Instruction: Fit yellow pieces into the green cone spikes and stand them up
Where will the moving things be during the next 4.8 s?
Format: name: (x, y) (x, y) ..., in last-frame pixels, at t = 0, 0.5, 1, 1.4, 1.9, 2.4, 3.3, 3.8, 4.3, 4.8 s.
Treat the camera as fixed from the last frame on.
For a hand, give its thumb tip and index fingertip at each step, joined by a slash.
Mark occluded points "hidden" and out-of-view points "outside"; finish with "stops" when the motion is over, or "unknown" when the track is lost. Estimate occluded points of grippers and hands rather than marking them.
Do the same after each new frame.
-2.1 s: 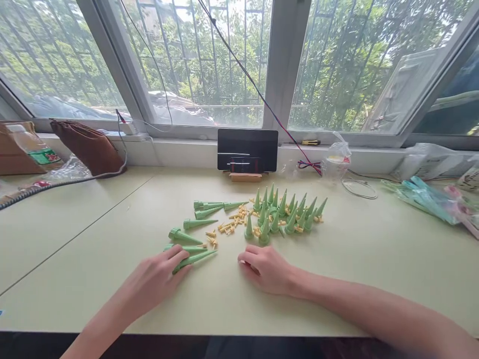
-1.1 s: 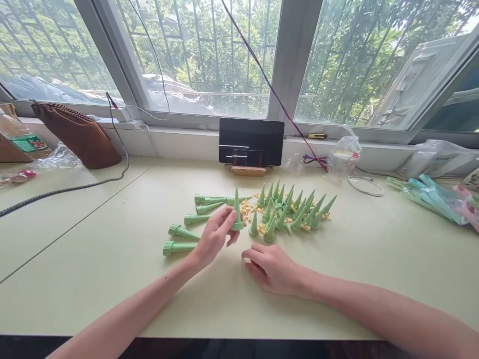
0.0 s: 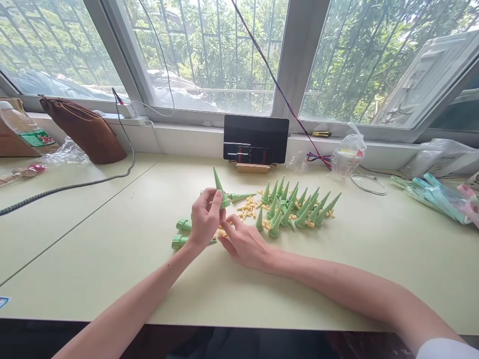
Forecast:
green cone spike: (220, 189) (223, 192) (232, 200) (249, 214) (249, 213) (242, 208) (250, 214) (252, 216) (256, 223) (256, 230)
small yellow valve piece: hidden (225, 227) (238, 244) (253, 243) (256, 252) (259, 242) (266, 230) (268, 228) (271, 229) (268, 232)
green cone spike: (259, 221) (259, 221) (259, 221) (259, 221) (259, 221) (263, 214) (273, 207) stops
green cone spike: (275, 226) (275, 226) (275, 226) (275, 226) (275, 226) (280, 220) (292, 211) (297, 212) stops
left hand: (223, 192)/(222, 200) (226, 194)/(225, 203) (233, 203)/(233, 211) (248, 223)/(248, 227) (249, 217)/(249, 225) (243, 212)/(243, 219) (253, 217)/(248, 226) (256, 219)/(250, 227) (261, 224)/(257, 230) (265, 235)/(263, 240)
right hand: (221, 237)/(218, 226) (235, 236)/(224, 235) (246, 251)/(246, 257) (259, 245)/(259, 253) (260, 243)/(255, 255) (262, 234)/(250, 239) (271, 222)/(260, 218) (273, 221)/(264, 217) (279, 224)/(276, 237) (276, 230)/(268, 237)

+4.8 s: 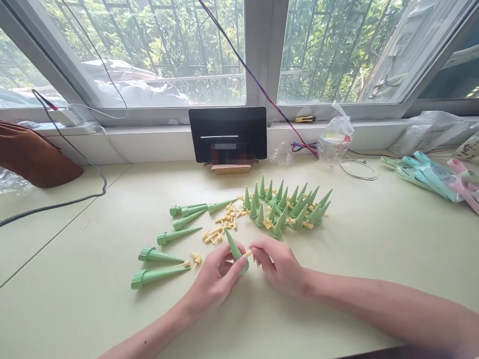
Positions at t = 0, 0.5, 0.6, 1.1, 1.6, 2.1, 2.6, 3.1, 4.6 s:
green cone spike: (236, 252) (234, 254) (234, 255) (225, 255) (224, 251) (225, 253) (225, 252) (222, 250) (230, 252)
small yellow valve piece: (249, 253) (248, 255) (247, 257) (244, 254) (241, 247) (242, 248) (242, 248) (241, 248) (244, 251)
left hand: (247, 258)/(246, 261) (246, 257)/(245, 269) (246, 257)/(244, 269) (236, 255)/(234, 270) (233, 250)/(230, 264) (233, 252)/(228, 266) (234, 252)/(228, 267) (233, 251)/(231, 264) (241, 250)/(238, 257)
right hand: (258, 251)/(251, 259) (256, 254)/(249, 261) (255, 255)/(249, 263) (254, 258)/(250, 264) (262, 172)/(261, 176) (272, 181)/(261, 185) (261, 184)/(262, 189) (252, 254)/(248, 253) (247, 254)/(251, 263)

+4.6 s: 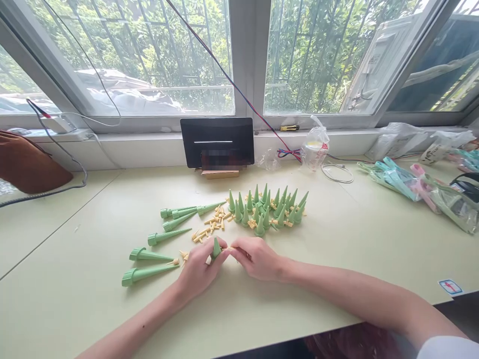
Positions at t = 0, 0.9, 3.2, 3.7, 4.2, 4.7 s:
green cone spike: (216, 250) (225, 242) (243, 239) (241, 239) (240, 241) (234, 243)
green cone spike: (145, 272) (145, 272) (180, 262) (176, 264) stops
green cone spike: (147, 255) (147, 255) (180, 250) (174, 248) stops
green cone spike: (165, 236) (165, 236) (184, 233) (184, 234) (181, 235) (177, 235)
left hand: (226, 249)/(224, 255) (234, 244)/(233, 246) (168, 215)/(165, 210) (177, 205)/(183, 207) (198, 210)/(200, 215) (233, 246)/(229, 253)
right hand: (231, 252)/(236, 260) (239, 245)/(239, 253) (236, 253)/(237, 261) (234, 255)/(234, 261) (233, 256)/(231, 261) (230, 263)/(223, 266)

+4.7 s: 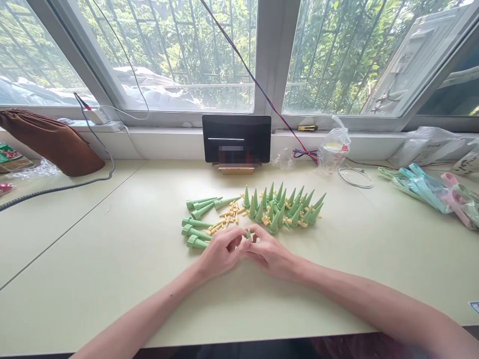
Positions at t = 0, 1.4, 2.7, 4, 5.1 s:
green cone spike: (248, 235) (238, 230) (239, 235) (246, 230) (243, 236)
left hand: (246, 239)/(243, 245) (244, 231)/(246, 232) (240, 237)/(247, 235) (249, 249)/(249, 227) (247, 246)/(249, 232)
right hand: (244, 254)/(236, 256) (254, 235)/(258, 248) (251, 236)/(255, 250) (252, 238)/(255, 249) (252, 240)/(258, 251)

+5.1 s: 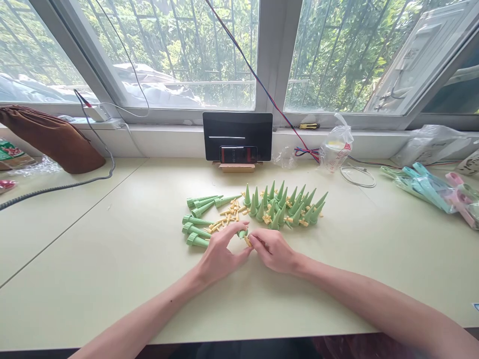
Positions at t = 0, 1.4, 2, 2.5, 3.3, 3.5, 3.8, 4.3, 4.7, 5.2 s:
green cone spike: (243, 234) (245, 228) (241, 237) (243, 242) (247, 242) (248, 241) (249, 240) (250, 236) (248, 236) (245, 245)
small yellow valve piece: (248, 240) (253, 230) (251, 231) (251, 233) (256, 236) (257, 236) (258, 235) (259, 235) (257, 236) (254, 240)
left hand: (247, 245)/(249, 231) (243, 232)/(245, 222) (243, 224)/(243, 221) (245, 230)/(248, 224) (244, 237)/(250, 226) (245, 237)/(250, 228) (244, 238)/(251, 229) (245, 239)/(250, 227) (240, 226)/(242, 256) (244, 230)/(246, 261)
right hand: (252, 239)/(259, 250) (255, 229)/(259, 243) (253, 232)/(254, 242) (255, 234)/(260, 245) (258, 234)/(259, 246) (259, 233)/(260, 246) (260, 231)/(261, 246) (261, 232)/(263, 247) (261, 236)/(265, 250) (259, 240)/(264, 253)

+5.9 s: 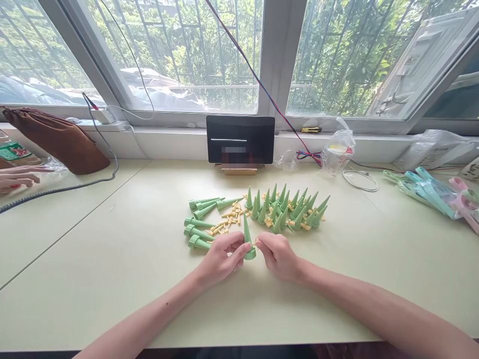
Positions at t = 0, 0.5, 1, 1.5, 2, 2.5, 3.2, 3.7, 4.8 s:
green cone spike: (248, 240) (249, 243) (252, 238) (256, 243) (253, 250) (252, 247) (252, 245) stops
small yellow valve piece: (255, 244) (255, 241) (261, 235) (259, 237) (257, 238) (258, 238) (259, 239) (261, 240) (256, 240)
left hand: (251, 243)/(247, 255) (247, 245)/(251, 250) (245, 232)/(251, 232) (251, 235)/(250, 256) (254, 242)/(250, 248) (251, 244)/(253, 236) (250, 247)/(254, 237) (247, 248)/(256, 237) (244, 246)/(257, 242)

